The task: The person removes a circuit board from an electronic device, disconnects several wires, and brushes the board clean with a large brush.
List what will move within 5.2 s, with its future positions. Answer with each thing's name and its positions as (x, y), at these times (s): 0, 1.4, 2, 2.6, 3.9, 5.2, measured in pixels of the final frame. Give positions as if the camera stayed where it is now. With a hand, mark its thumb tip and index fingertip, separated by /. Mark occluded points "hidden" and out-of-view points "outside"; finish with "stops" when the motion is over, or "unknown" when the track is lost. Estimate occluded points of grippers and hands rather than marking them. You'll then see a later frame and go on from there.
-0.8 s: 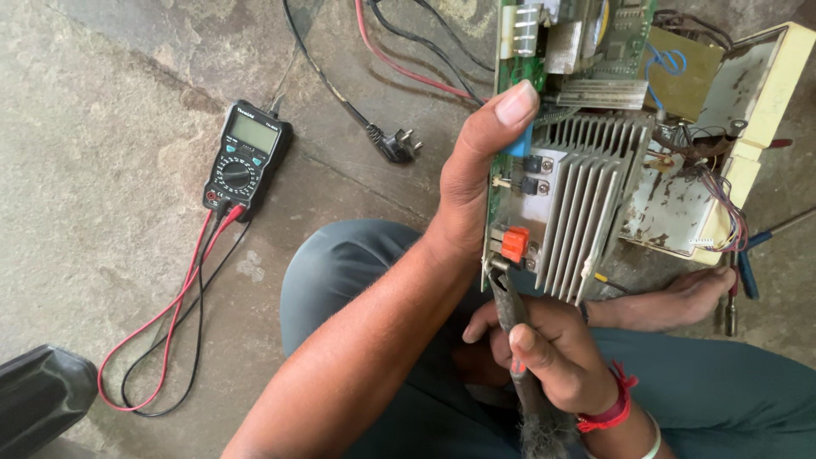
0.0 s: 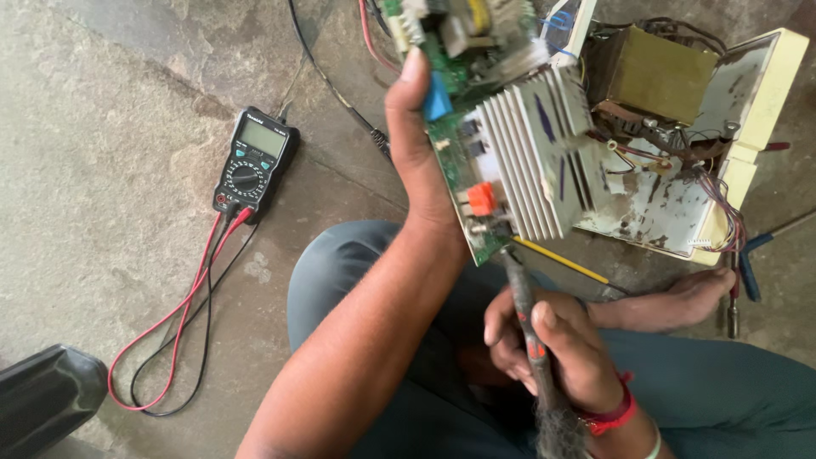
green circuit board with metal heatsink: (495, 115) (478, 91) (490, 79) (464, 67) (498, 63) (507, 95)
large paintbrush with black bristles: (539, 363) (660, 265) (656, 230) (634, 213) (661, 181) (562, 191)
left hand: (411, 61)/(497, 51) (418, 61)/(440, 2) (439, 60)/outside (407, 48)/outside (525, 81)/outside (509, 82)/outside
right hand: (549, 307)/(498, 331) (553, 237)/(619, 223) (545, 222)/(602, 199) (538, 212)/(590, 194) (539, 170)/(594, 164) (523, 210)/(545, 180)

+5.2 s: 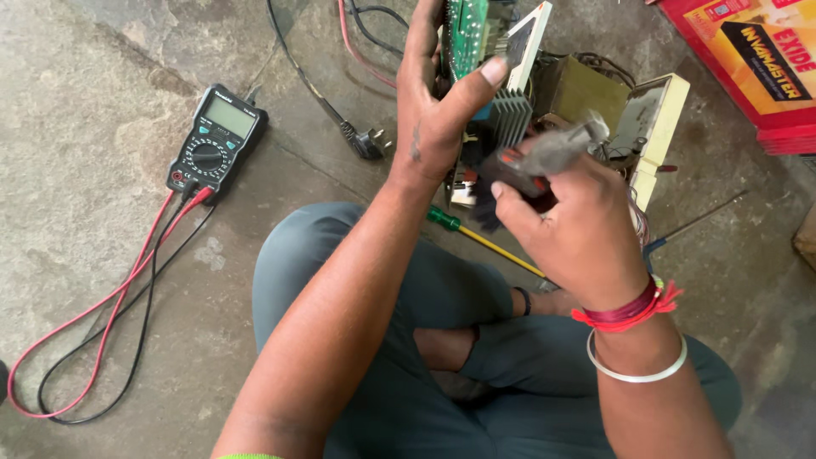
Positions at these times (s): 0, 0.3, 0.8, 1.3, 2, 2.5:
large paintbrush with black bristles: (535, 159) (551, 165) (598, 212) (660, 201) (491, 222) (537, 230)
left hand: (495, 72)/outside (496, 73)/(471, 0) (455, 40)/(449, 28) (475, 56)/(463, 26) (464, 43)/(434, 14) (480, 57)/(456, 8)
right hand: (503, 177)/(523, 150) (507, 182)/(526, 162) (534, 186)/(568, 172) (568, 185)/(584, 173) (479, 248)/(476, 227) (509, 209)/(513, 179)

